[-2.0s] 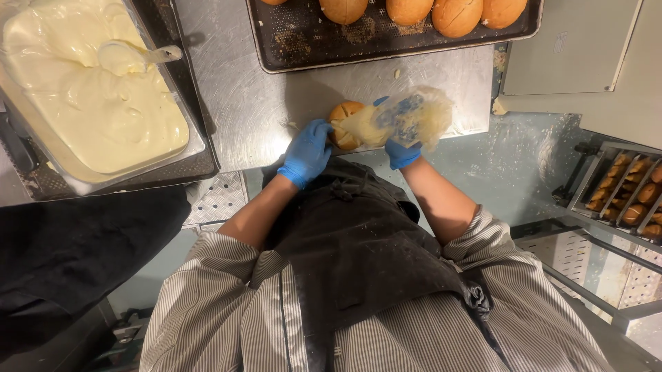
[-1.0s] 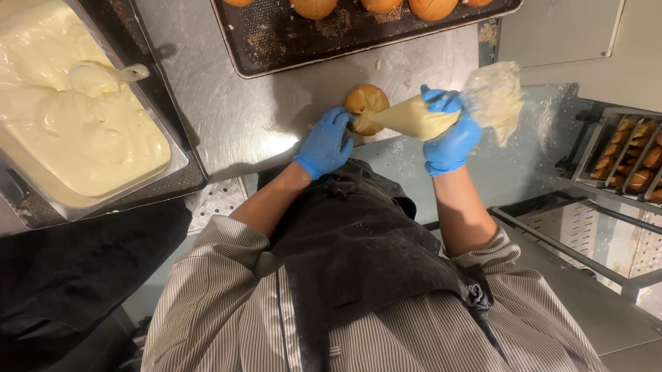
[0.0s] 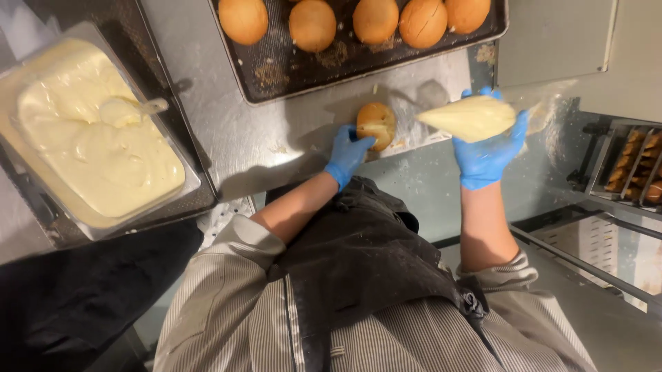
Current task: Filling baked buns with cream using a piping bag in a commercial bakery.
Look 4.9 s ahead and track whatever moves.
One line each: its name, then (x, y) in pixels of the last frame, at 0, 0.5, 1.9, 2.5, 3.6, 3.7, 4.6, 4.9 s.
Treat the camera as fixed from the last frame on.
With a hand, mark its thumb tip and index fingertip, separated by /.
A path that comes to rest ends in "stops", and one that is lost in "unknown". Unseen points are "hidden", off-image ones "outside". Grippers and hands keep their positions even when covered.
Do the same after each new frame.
cream-filled piping bag: (478, 118) (498, 130) (483, 115) (429, 121) (387, 111) (388, 111) (393, 121) (395, 120)
round scored golden bun: (375, 126) (305, 79) (261, 58) stops
round scored golden bun: (243, 19) (243, 19) (348, 118) (345, 119) (346, 118) (346, 119) (356, 121) (359, 115)
left hand: (370, 138)/(362, 129) (287, 87)/(290, 73) (353, 139)/(343, 101) (342, 148)/(337, 121) (331, 135)/(333, 113) (330, 131)/(337, 107) (334, 143)/(344, 123) (335, 144)/(341, 121)
right hand: (531, 113)/(496, 94) (545, 124)/(514, 104) (533, 103)/(499, 90) (474, 104)/(444, 98) (403, 99)/(387, 95) (404, 101)/(389, 95) (394, 118)/(396, 106) (415, 112)/(399, 108)

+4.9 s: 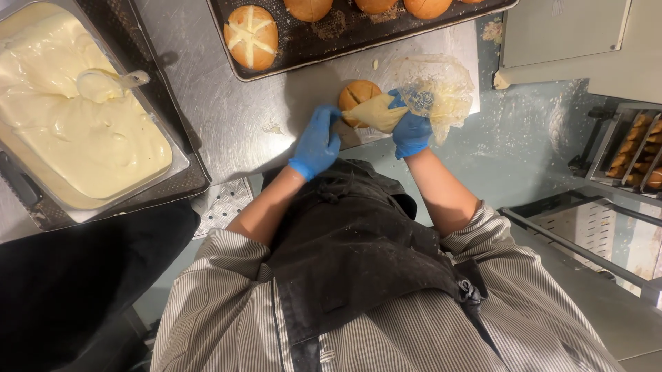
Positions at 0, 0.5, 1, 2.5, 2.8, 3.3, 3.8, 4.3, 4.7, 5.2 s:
cream-filled piping bag: (398, 106) (401, 112) (410, 109) (507, 95) (487, 111) (507, 119) (500, 114) (509, 119) (481, 102) (433, 109)
round scored golden bun: (359, 103) (364, 101) (366, 105) (371, 102) (381, 97) outside outside stops
round scored golden bun: hidden hidden hidden hidden hidden outside outside outside (339, 114) (341, 112)
left hand: (333, 134)/(340, 109) (342, 140)/(349, 119) (339, 126)/(354, 107) (366, 121)/(361, 113) (371, 107)/(366, 95) outside outside outside (339, 135)/(345, 98) (338, 138)/(336, 120)
right hand: (419, 98)/(403, 94) (410, 105)/(402, 98) (429, 102)/(415, 96) (551, 80)/(521, 74) (530, 103)/(500, 96) (550, 113)/(524, 96) (549, 109)/(516, 92) (553, 111)/(522, 93) (531, 87)/(492, 78) (477, 87)/(450, 91)

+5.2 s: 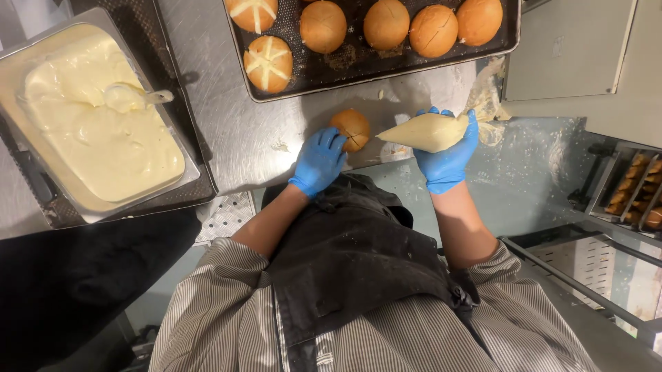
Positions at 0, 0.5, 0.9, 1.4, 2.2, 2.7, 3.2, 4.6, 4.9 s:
cream-filled piping bag: (434, 131) (396, 126) (382, 123) (384, 127) (389, 125) (392, 124) (397, 123) (402, 124) (402, 120)
round scored golden bun: (350, 130) (347, 126) (345, 127) (345, 128) (350, 124) (355, 122) (355, 127) (366, 125) (369, 124)
left hand: (345, 154)/(344, 137) (345, 160)/(341, 138) (334, 158)/(331, 140) (324, 144)/(337, 123) (327, 143)/(339, 123) (334, 139)/(348, 111) (333, 148)/(346, 132) (339, 136)/(357, 121) (344, 152)/(344, 126)
right hand: (474, 114)/(450, 116) (422, 110)/(398, 112) (395, 112)/(385, 113) (398, 115)/(388, 116) (405, 113)/(392, 112) (411, 112)/(395, 115) (413, 113)/(398, 116) stops

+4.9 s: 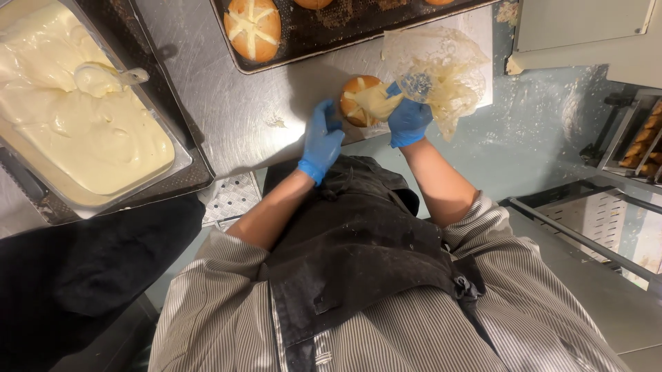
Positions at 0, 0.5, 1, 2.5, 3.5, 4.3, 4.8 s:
cream-filled piping bag: (400, 94) (516, 89) (514, 114) (498, 107) (409, 109) (383, 102) (388, 100)
round scored golden bun: (363, 101) (366, 103) (327, 14) outside hidden hidden hidden
round scored golden bun: hidden hidden outside (344, 56) (345, 112) (344, 113) (347, 107)
left hand: (339, 133)/(338, 104) (361, 120)/(359, 113) (313, 34)/(324, 5) (349, 80)/(353, 14) (348, 148)/(343, 124) (337, 149)/(330, 127) (331, 138)/(338, 106)
right hand: (416, 86)/(399, 86) (577, 77)/(538, 66) (560, 111)/(526, 97) (552, 94)/(514, 93) (444, 86)/(418, 96) (390, 87)/(382, 98) (395, 90)/(390, 97)

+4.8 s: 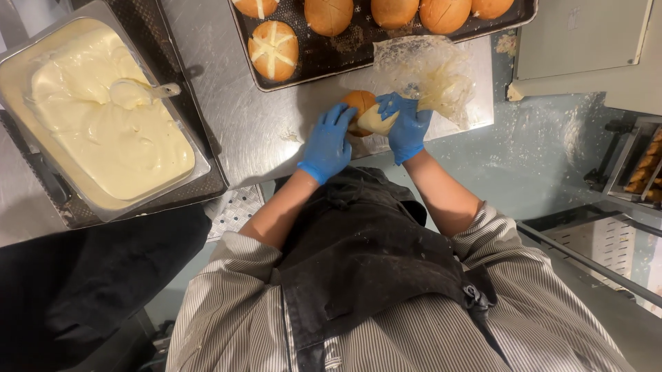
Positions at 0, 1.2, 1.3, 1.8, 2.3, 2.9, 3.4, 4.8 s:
cream-filled piping bag: (397, 107) (396, 106) (397, 105) (396, 104) (401, 99) (401, 101) (404, 102) (490, 141)
round scored golden bun: (359, 112) (360, 117) (360, 117) (363, 117) (367, 114) (368, 114) (369, 112) (380, 110)
left hand: (342, 142)/(350, 112) (341, 141)/(345, 113) (340, 144)/(346, 119) (339, 147)/(347, 117) (347, 151)/(357, 120) (344, 137)/(355, 113) (342, 129)/(355, 101) (371, 121)/(363, 109)
right hand: (405, 98)/(400, 104) (408, 87)/(407, 80) (411, 85)/(409, 80) (409, 83)/(405, 83) (416, 82)/(409, 86) (418, 83)/(402, 94) (419, 84)/(404, 94) (542, 132)/(513, 128)

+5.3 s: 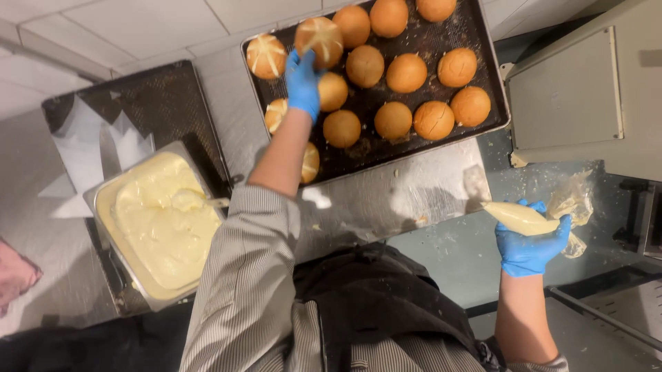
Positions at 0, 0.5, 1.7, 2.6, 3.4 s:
cream-filled piping bag: (524, 218) (526, 225) (469, 201) (406, 195) (408, 196)
round scored golden bun: (319, 42) (301, 41) hidden hidden hidden
round scored golden bun: (330, 91) (325, 89) (369, 211) stops
left hand: (312, 54)/(309, 45) (333, 74)/(313, 59) (374, 232)/(368, 210) (371, 228)/(361, 209) (357, 226)/(363, 206)
right hand: (572, 219)/(542, 212) (573, 226)/(546, 220) (509, 185)/(478, 184) (404, 181)/(397, 195) (405, 182)/(396, 185)

